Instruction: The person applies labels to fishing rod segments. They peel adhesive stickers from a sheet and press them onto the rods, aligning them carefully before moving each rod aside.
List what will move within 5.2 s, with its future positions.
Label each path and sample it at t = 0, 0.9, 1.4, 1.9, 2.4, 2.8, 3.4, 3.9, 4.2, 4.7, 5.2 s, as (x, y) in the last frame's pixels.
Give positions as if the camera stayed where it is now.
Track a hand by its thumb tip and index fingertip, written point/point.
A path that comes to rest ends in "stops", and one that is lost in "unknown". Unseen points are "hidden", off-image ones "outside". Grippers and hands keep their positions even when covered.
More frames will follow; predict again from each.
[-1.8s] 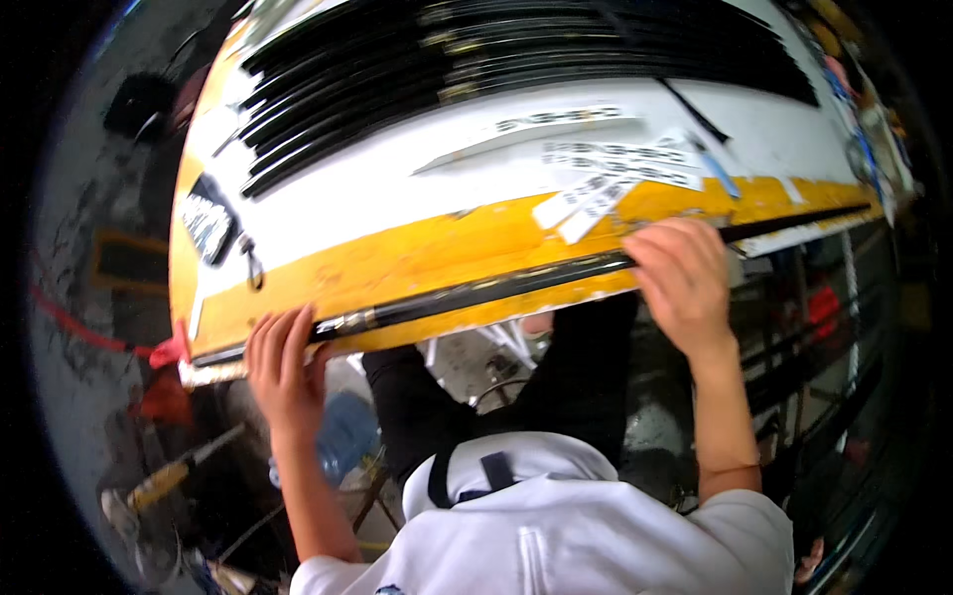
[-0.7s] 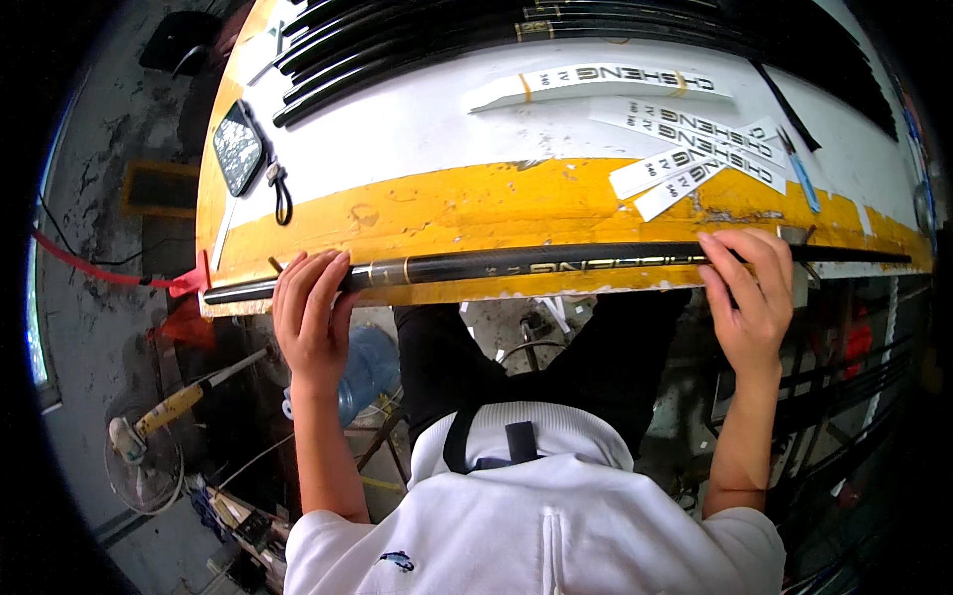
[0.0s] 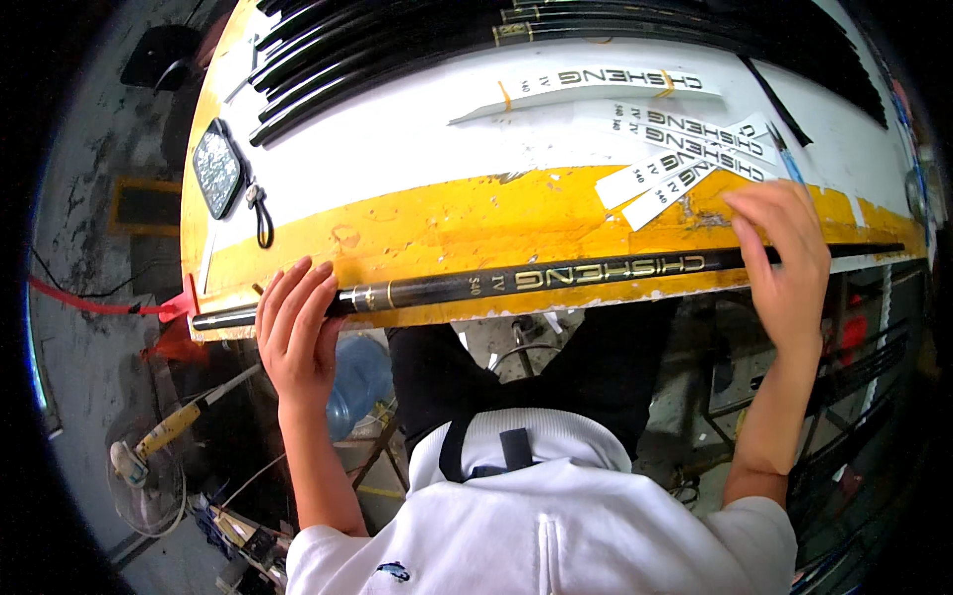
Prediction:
black fishing rod segment with gold lettering: (548, 277) (565, 262) stops
CHISHENG label sticker: (677, 126) (678, 133) (685, 129) (714, 130) (710, 153) (744, 100) (463, 478) (431, 494) (437, 481) (416, 477) (417, 449)
left hand: (345, 310)/(332, 278) (365, 373)/(360, 334) (395, 401)/(387, 364) (436, 430)/(428, 387) (460, 423)/(454, 391) (487, 432)/(493, 416) (557, 500)/(638, 375) (501, 508)/(561, 395) (484, 492)/(552, 397) (503, 473)/(544, 411) (439, 457)/(438, 444)
right hand: (741, 225)/(741, 200) (753, 165)/(763, 152) (760, 158)/(773, 154) (783, 130)/(791, 134) (797, 145)/(798, 154) (828, 148)/(819, 132) (637, 456)/(644, 436) (587, 452)/(562, 444) (576, 466)/(552, 471) (549, 465)/(542, 475) (587, 459)/(579, 461)

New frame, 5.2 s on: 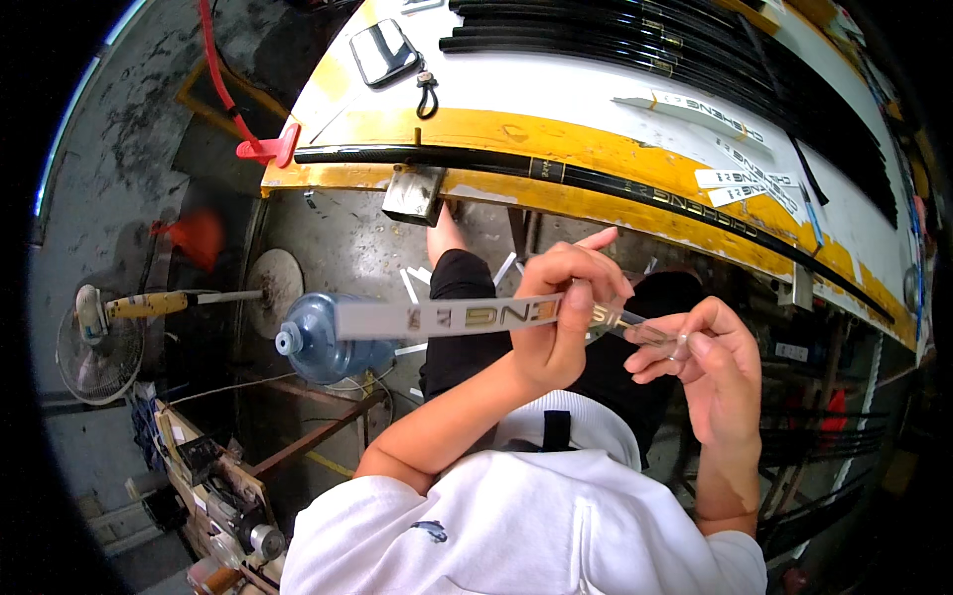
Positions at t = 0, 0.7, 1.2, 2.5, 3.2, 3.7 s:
black fishing rod segment with gold lettering: (637, 190) (637, 190) (637, 190) (640, 217) (585, 228) (585, 228)
CHISHENG label sticker: (529, 312) (620, 319) (652, 327) (715, 364) (684, 357) (689, 308)
white sticker backing strip: (432, 318) (457, 295) hidden hidden hidden hidden
left hand: (589, 286)/(599, 267) (482, 272)/(484, 241) (529, 293)/(521, 286) (560, 208)/(580, 161) (668, 405)/(711, 285) (583, 291)/(568, 292)
right hand: (693, 329)/(683, 336) (784, 326)/(761, 341) (815, 329)/(791, 343) (792, 409)/(801, 387) (727, 389)/(738, 366) (832, 331)/(835, 318)

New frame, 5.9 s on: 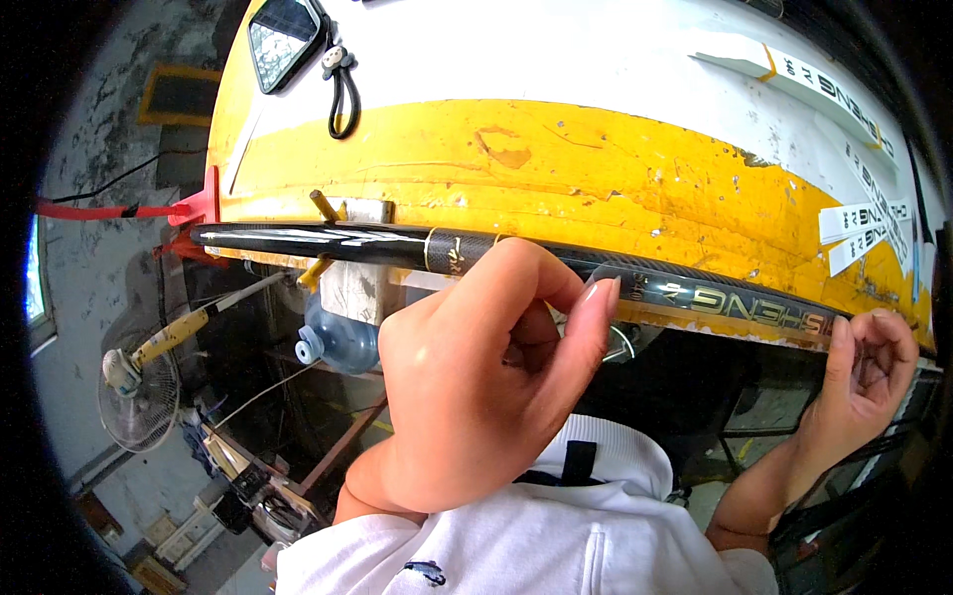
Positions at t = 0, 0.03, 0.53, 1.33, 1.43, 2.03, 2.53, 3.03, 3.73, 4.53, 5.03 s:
left hand: (585, 294)/(553, 316) (584, 294)/(552, 316) (582, 294)/(553, 317) (582, 289)/(548, 310) (579, 290)/(546, 311) (568, 291)/(535, 312) (563, 287)/(530, 313) (562, 288)/(533, 310) (573, 285)/(541, 310) (589, 291)/(560, 312) (582, 292)/(553, 313)
right hand: (839, 325)/(877, 311) (839, 325)/(877, 310) (838, 328)/(877, 310) (828, 324)/(873, 310) (827, 325)/(872, 311) (821, 323)/(871, 310) (815, 322)/(868, 310) (821, 329)/(871, 317) (827, 329)/(873, 315) (835, 328)/(875, 314) (827, 332)/(871, 320)

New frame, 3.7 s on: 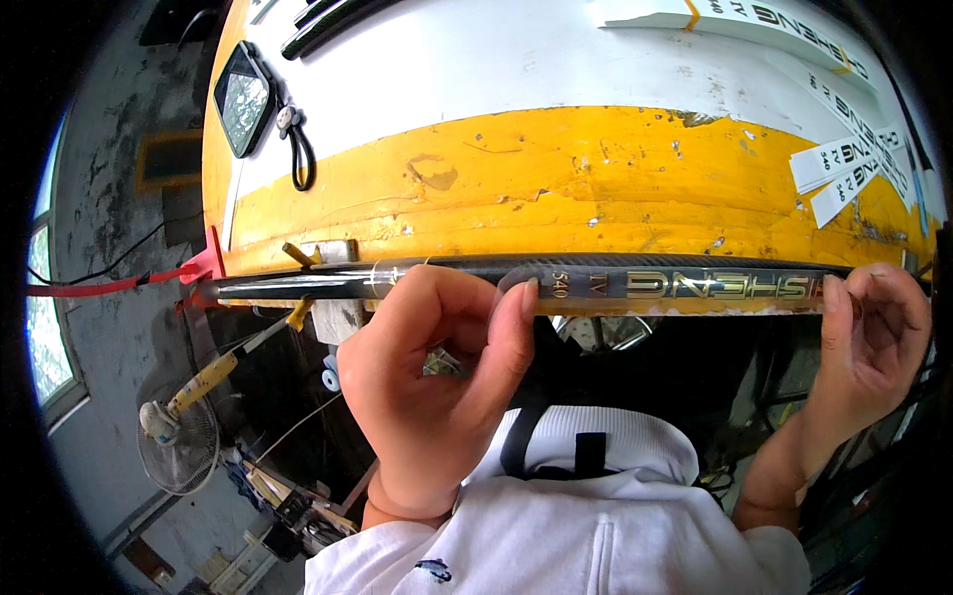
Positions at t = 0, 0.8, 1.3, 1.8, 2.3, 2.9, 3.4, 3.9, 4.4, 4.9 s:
CHISHENG label sticker: (677, 284) (686, 286) (682, 288) (678, 288) (679, 287) (678, 287) (674, 284) (676, 283) (678, 284) (703, 287)
left hand: (519, 290)/(490, 319) (533, 293)/(506, 319) (528, 295)/(502, 320) (518, 296)/(488, 322) (504, 294)/(479, 322) (501, 294)/(473, 325) (482, 292)/(418, 285) (652, 390)/(652, 306) (533, 333)/(465, 262) (634, 337)/(663, 298)
right hand: (826, 288)/(874, 264) (836, 285)/(877, 262) (828, 290)/(874, 269) (818, 286)/(873, 266) (808, 285)/(869, 262) (805, 284)/(867, 262) (806, 282)/(867, 255) (809, 283)/(865, 257) (807, 291)/(867, 265) (804, 293)/(864, 266)

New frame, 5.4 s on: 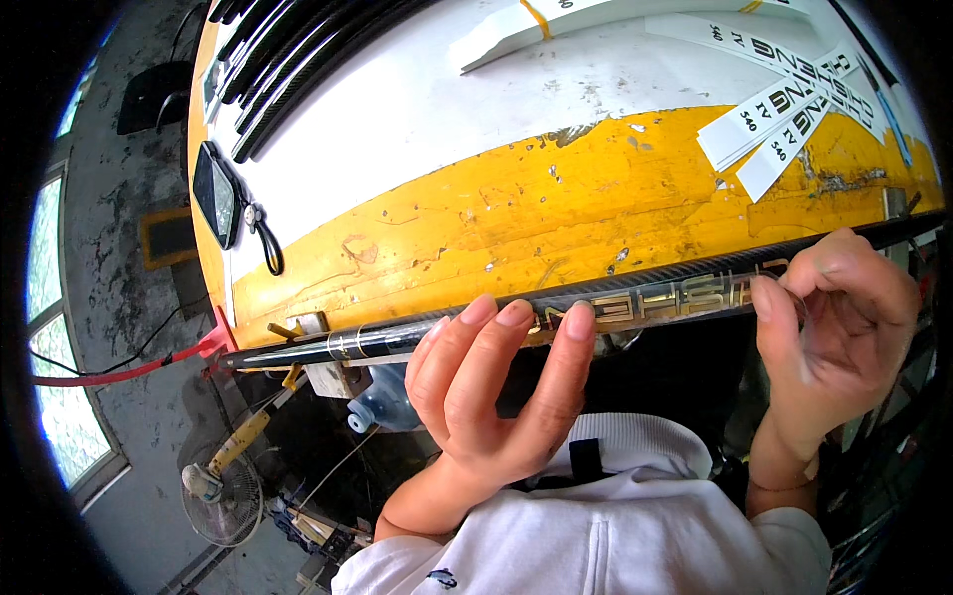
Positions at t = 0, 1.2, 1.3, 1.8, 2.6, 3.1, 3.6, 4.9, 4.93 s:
CHISHENG label sticker: (618, 308) (626, 306) (623, 311) (612, 311) (614, 309) (626, 309) (639, 307) (631, 306) (631, 306)
left hand: (561, 339)/(586, 313) (574, 339)/(602, 317) (575, 342)/(593, 315) (574, 340)/(576, 309) (573, 334)/(591, 315) (579, 332)/(612, 316) (586, 334)/(615, 308) (535, 359)/(602, 317) (535, 359)/(601, 317)
right hand: (758, 294)/(818, 245) (752, 301)/(789, 267) (746, 323)/(774, 313) (763, 301)/(812, 271) (758, 291)/(808, 238) (768, 299)/(815, 239) (774, 292)/(843, 240) (768, 306)/(830, 248) (767, 307)/(829, 248)

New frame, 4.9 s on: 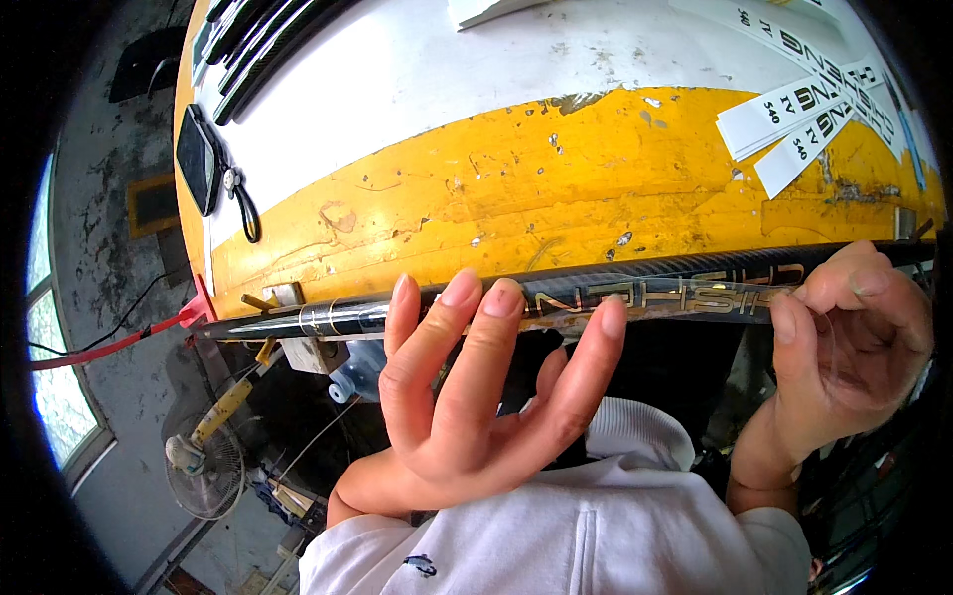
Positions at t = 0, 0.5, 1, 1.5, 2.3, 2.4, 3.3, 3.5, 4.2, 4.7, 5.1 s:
CHISHENG label sticker: (631, 297) (618, 294) (604, 300) (706, 309) (799, 370) (795, 378) (576, 310) (571, 317) (845, 457) hidden hidden
blue-handled snips: (910, 152) (910, 152) (910, 152) (910, 152) (910, 152) hidden hidden (750, 415) hidden hidden hidden
left hand: (521, 344)/(597, 306) (500, 339)/(528, 302) (427, 369)/(407, 303) (750, 366)/(831, 282) (775, 360)/(784, 333) (775, 353)/(785, 327) (879, 420)/(855, 365) (801, 404)/(787, 352) (776, 340)/(763, 309) (725, 341)/(717, 314) (699, 364)/(691, 331)
right hand: (775, 312)/(854, 264) (777, 302)/(863, 248) (778, 303)/(861, 260) (787, 328)/(863, 303) unknown

